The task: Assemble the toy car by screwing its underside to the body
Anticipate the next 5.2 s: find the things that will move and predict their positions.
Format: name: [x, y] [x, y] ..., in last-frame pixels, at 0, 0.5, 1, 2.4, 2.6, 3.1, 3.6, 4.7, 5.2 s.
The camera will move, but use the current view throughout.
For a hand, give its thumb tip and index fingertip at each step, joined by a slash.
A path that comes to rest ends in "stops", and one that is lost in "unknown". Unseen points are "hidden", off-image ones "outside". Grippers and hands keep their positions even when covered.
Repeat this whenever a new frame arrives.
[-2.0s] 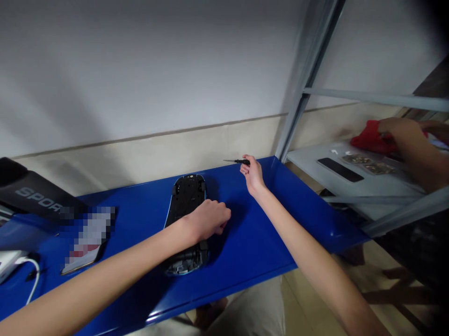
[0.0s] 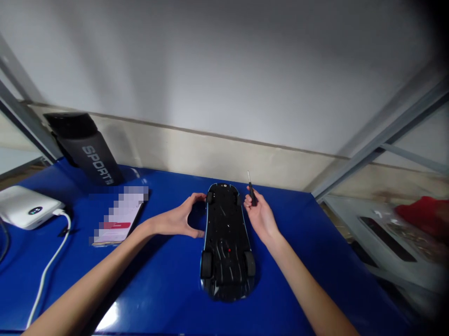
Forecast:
small black screwdriver: [251, 191] [252, 209] [253, 227] stops
left hand: [203, 236]/[209, 198] [206, 200]/[207, 192] [210, 203]/[212, 194] stops
right hand: [254, 192]/[250, 189] [250, 216]/[248, 212] [250, 205]/[253, 208] [244, 204]/[242, 202] [244, 204]/[242, 201] [243, 204]/[242, 205] stops

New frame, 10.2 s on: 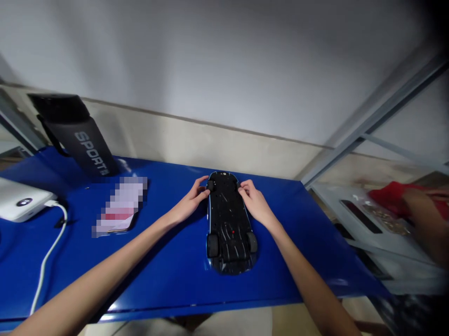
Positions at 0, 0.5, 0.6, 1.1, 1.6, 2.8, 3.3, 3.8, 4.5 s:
black toy car chassis with wheels: [229, 221] [229, 221] [230, 221] [231, 220] [230, 221] [231, 222] [236, 219] [258, 217] [268, 212]
left hand: [209, 189]/[210, 177] [209, 191]/[209, 176] [210, 191]/[210, 175] [212, 189]/[211, 174] [214, 192]/[209, 175] [216, 199]/[208, 175] stops
right hand: [241, 188]/[240, 188] [211, 180]/[223, 169] [209, 180]/[221, 168] [213, 180]/[222, 167] [213, 177]/[223, 167] [213, 214]/[222, 184] [232, 206]/[230, 186] [254, 197]/[241, 199] [271, 200]/[260, 208]

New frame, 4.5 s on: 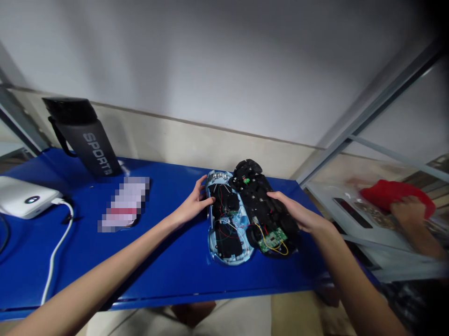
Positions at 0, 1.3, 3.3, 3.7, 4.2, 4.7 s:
light blue toy car body: [227, 217] [226, 203] [227, 206] [226, 210] stops

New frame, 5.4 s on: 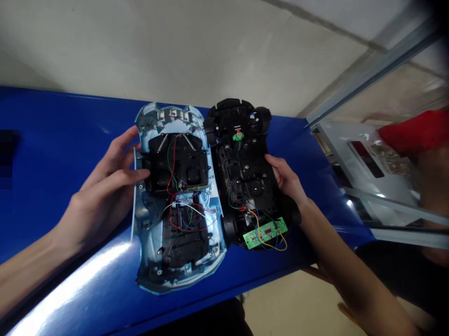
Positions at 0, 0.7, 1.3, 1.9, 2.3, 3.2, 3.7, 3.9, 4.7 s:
left hand: [152, 167]/[148, 127] [152, 167]/[147, 126] [147, 166]/[141, 125] [144, 169]/[135, 134] [146, 163]/[136, 132] [145, 163]/[136, 130] [148, 159]/[140, 127] stops
right hand: [266, 155]/[253, 168] [266, 156]/[256, 171] [264, 160]/[244, 167] [261, 161]/[241, 175] [260, 161]/[236, 177] stops

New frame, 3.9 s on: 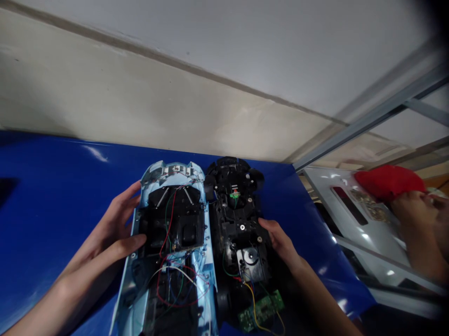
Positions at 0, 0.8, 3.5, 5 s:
black toy car chassis with wheels: [242, 239] [242, 238] [242, 237] [246, 286]
light blue toy car body: [170, 252] [170, 252] [167, 271] [166, 286]
left hand: [152, 223]/[146, 183] [150, 223]/[145, 184] [145, 230]/[144, 183] [128, 240]/[132, 190]
right hand: [258, 218]/[231, 230] [258, 218]/[233, 231] [255, 219]/[246, 233] [242, 279]/[234, 204]

